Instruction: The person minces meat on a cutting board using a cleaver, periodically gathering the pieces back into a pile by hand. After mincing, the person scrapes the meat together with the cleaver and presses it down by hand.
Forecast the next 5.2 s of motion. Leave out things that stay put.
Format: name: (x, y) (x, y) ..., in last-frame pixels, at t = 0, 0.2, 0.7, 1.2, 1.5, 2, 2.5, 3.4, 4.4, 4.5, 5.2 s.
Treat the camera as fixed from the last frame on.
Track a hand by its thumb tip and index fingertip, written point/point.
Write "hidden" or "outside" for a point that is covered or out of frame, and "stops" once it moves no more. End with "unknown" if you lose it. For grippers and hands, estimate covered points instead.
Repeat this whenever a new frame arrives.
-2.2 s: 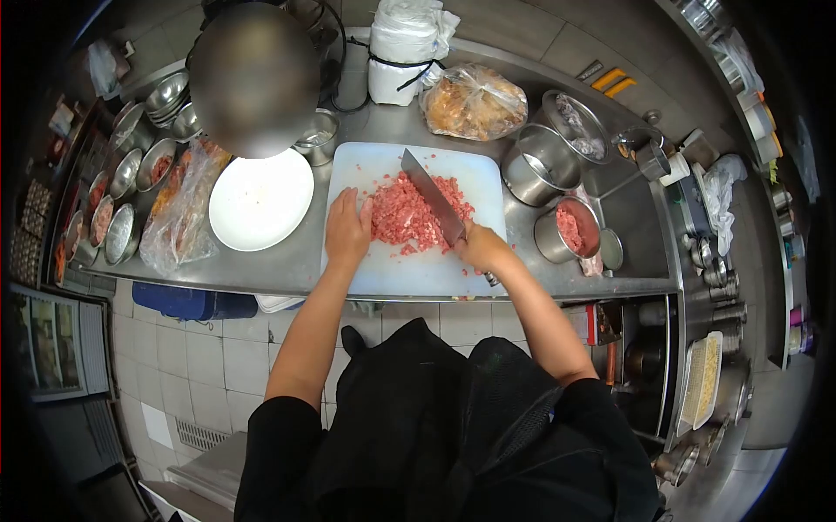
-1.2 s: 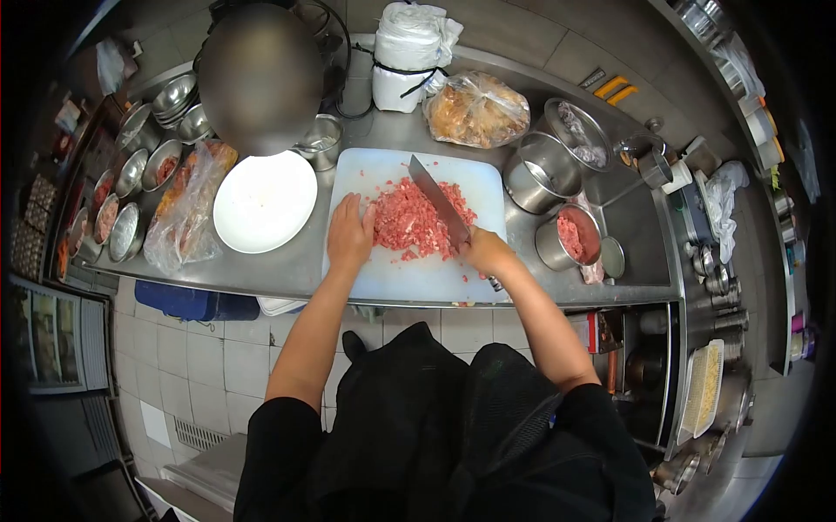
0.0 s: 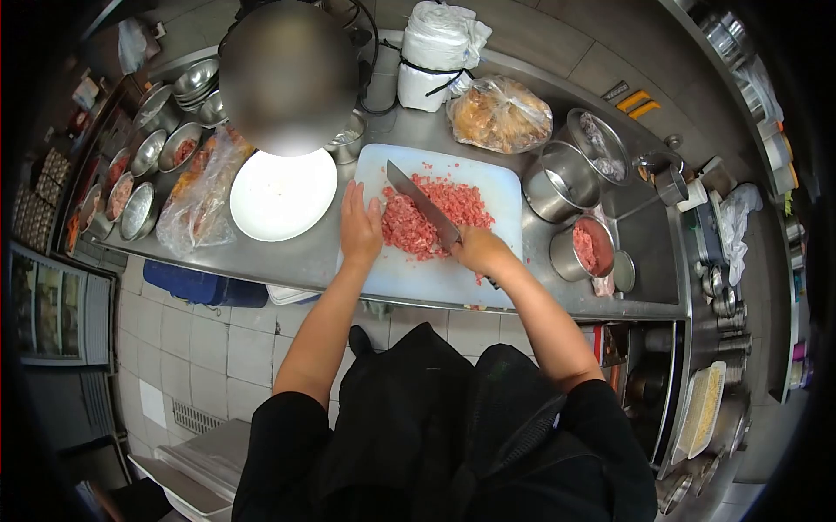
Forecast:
steel cleaver: (427, 211) (445, 174) (434, 208) (448, 194) (451, 194) (452, 194) (430, 210) (441, 214) (523, 229) stops
pile of minced red meat: (430, 218) (430, 218) (430, 218) (430, 218) (430, 218) (430, 218) (430, 218) (430, 218) (448, 225) (447, 225) (461, 222)
right hand: (451, 250)/(460, 251) (464, 231)/(469, 228) (458, 242)/(468, 242) (464, 236)/(471, 241) (470, 235)/(475, 241) (472, 234)/(480, 242) (453, 240)/(461, 246) (460, 247)/(471, 259) (512, 269)/(508, 281) stops

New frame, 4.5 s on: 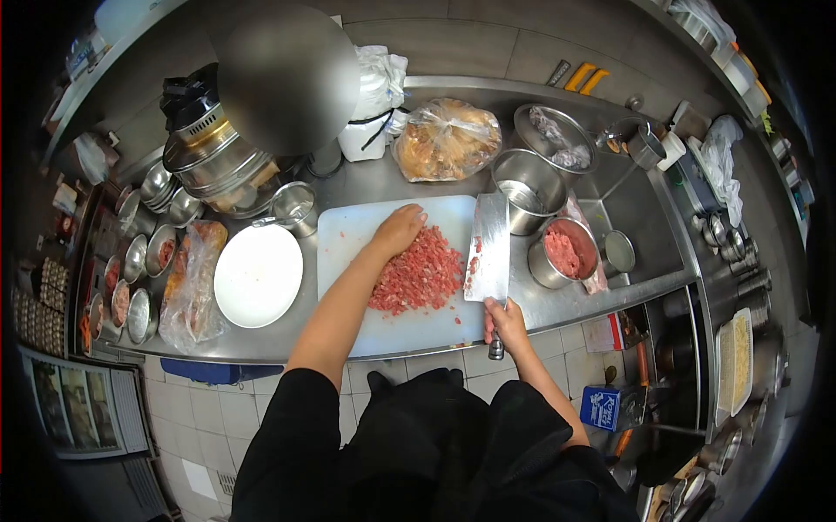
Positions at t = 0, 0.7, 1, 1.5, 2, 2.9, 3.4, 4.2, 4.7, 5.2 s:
steel cleaver: (490, 256) (489, 257) (487, 257) (490, 257) (488, 257) (436, 211) (375, 247) (369, 253) (377, 282) (378, 260)
left hand: (424, 213)/(420, 211) (410, 277)/(390, 251) (419, 272)/(403, 246) (431, 239)/(435, 234) (407, 254)/(405, 254) (375, 288)/(373, 286) (356, 310)/(353, 308) stops
right hand: (487, 300)/(487, 312) (486, 299)/(487, 310) (485, 301)/(484, 308) (486, 302)/(485, 310) (484, 301)/(484, 309) (459, 275)/(463, 274) (412, 280)/(423, 277) (407, 292)/(422, 292) (412, 305)/(425, 302) (414, 297)/(427, 294)

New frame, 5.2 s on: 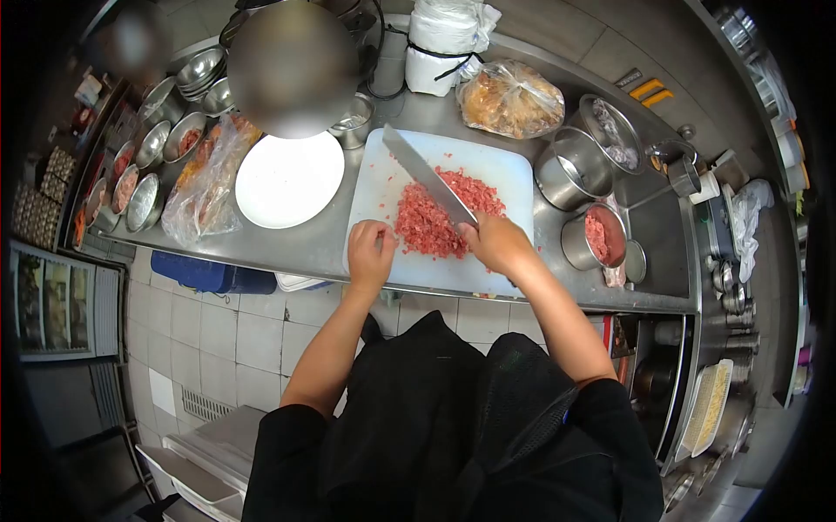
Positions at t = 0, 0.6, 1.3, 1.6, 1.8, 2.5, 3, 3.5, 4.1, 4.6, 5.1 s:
steel cleaver: (434, 184) (442, 181) (433, 209) (435, 209) (444, 186) (445, 198) (512, 208) (534, 214) (542, 226) (490, 252) (457, 212)
pile of minced red meat: (441, 215) (441, 215) (441, 215) (441, 215) (441, 215) (441, 215) (450, 209) (455, 210) (455, 198) (455, 194) (432, 203)
left hand: (389, 233)/(385, 232) (389, 233)/(386, 232) (389, 232)/(387, 231) (389, 231)/(386, 231) (390, 232)/(387, 232) (391, 233)/(387, 233) (450, 220)/(415, 193) (488, 198)/(473, 172) (481, 245)/(491, 234) (493, 211)/(496, 187) (419, 185)/(409, 174)
right hand: (463, 229)/(472, 232) (466, 231)/(477, 235) (462, 238)/(474, 240) (460, 246)/(471, 254) (471, 228)/(480, 230) (473, 220)/(482, 228) (506, 251)/(507, 263) (520, 255)/(516, 263) (537, 269)/(540, 279) (493, 280)/(493, 288) (479, 267)/(487, 261)

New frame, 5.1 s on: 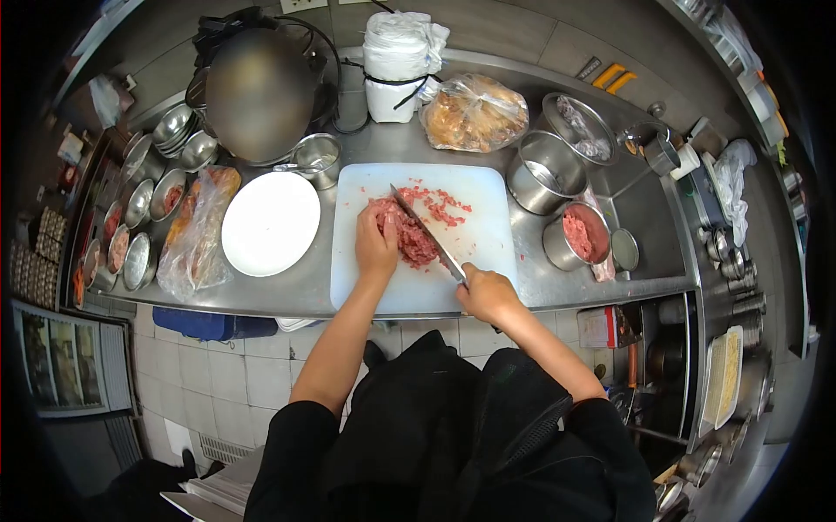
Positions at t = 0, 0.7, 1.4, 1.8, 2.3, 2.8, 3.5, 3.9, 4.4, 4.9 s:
steel cleaver: (431, 238) (430, 190) (434, 216) (439, 214) (445, 215) (478, 191) (468, 209) (453, 208) (436, 228) (472, 218)
pile of minced red meat: (406, 232) (413, 231) (413, 231) (413, 231) (413, 231) (413, 231) (413, 231) (413, 231) (413, 231) (428, 229)
left hand: (391, 217)/(381, 207) (373, 242)/(370, 238) (366, 240)/(364, 241) (366, 242)/(365, 242) (364, 240)/(363, 241) (364, 239)/(363, 242) (363, 239)/(362, 241) (364, 239)/(363, 241) (369, 239)/(362, 232) (425, 209)/(408, 196)
right hand: (460, 287)/(468, 280) (452, 232)/(459, 233) (461, 231)/(470, 237) (464, 239)/(475, 247) (469, 244)/(479, 251) (497, 227)/(502, 236) (489, 235)/(497, 245) (476, 241)/(486, 248) (461, 269)/(471, 256) (479, 274)/(480, 273)

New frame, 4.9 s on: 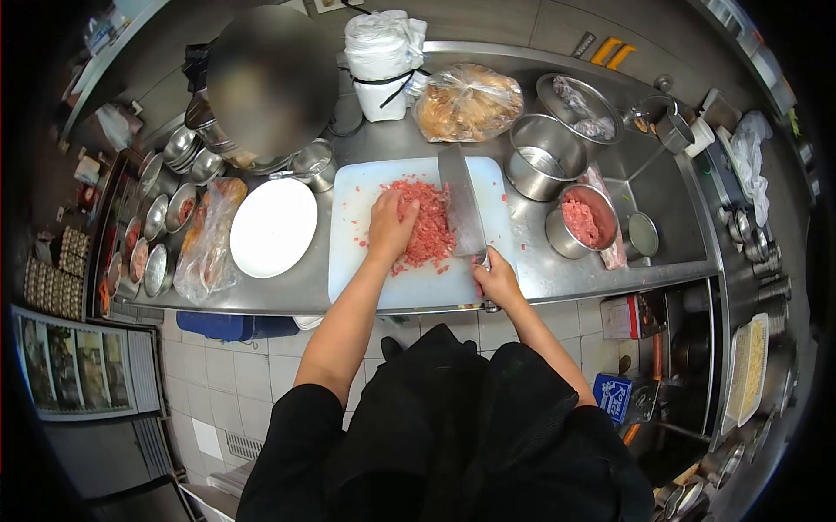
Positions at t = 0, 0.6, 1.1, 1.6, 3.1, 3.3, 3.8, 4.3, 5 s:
steel cleaver: (464, 209) (485, 204) (485, 203) (467, 192) (397, 226) (404, 205) (406, 204) (414, 217) (413, 204)
pile of minced red meat: (419, 223) (422, 219) (420, 219) (423, 216) (385, 237) stops
left hand: (414, 203)/(399, 192) (439, 242)/(423, 208) (446, 256)/(440, 221) (426, 237)/(407, 207) (351, 266)/(346, 261) stops
right hand: (474, 266)/(476, 265) (480, 260)/(482, 257) (482, 259)/(484, 257) (479, 250)/(483, 250) (424, 258)/(437, 252) (424, 244)/(438, 236) (426, 245)/(442, 241) (441, 245)/(455, 247) (436, 238)/(451, 242)

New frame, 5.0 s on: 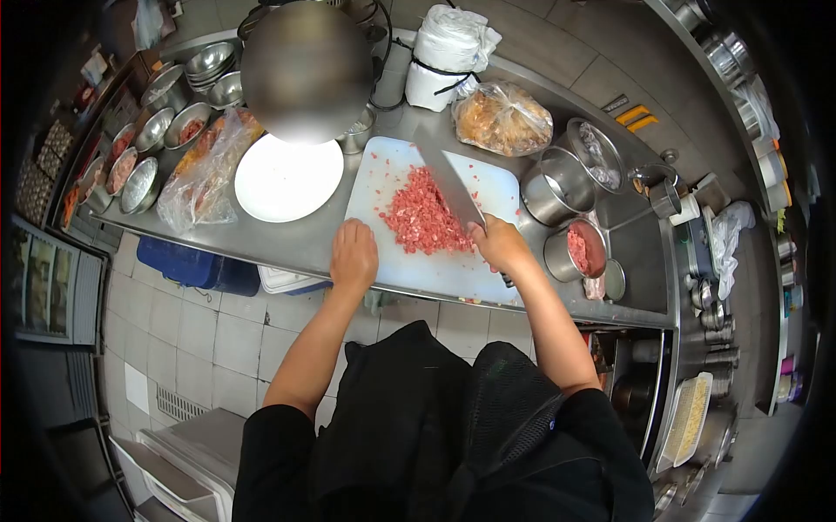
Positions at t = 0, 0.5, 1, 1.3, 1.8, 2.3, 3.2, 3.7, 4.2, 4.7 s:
steel cleaver: (455, 191) (426, 211) (417, 206) (414, 207) (400, 227) (435, 180) (426, 203) (429, 214) (412, 204) (415, 223)
right hand: (470, 227)/(477, 236) (449, 244)/(459, 252) (442, 250)/(451, 254) (439, 249)/(451, 254) (431, 261)/(443, 257) (462, 225)/(469, 228) (452, 235)/(464, 243) (452, 247)/(465, 257) (440, 249)/(451, 253) (442, 257)/(453, 256)

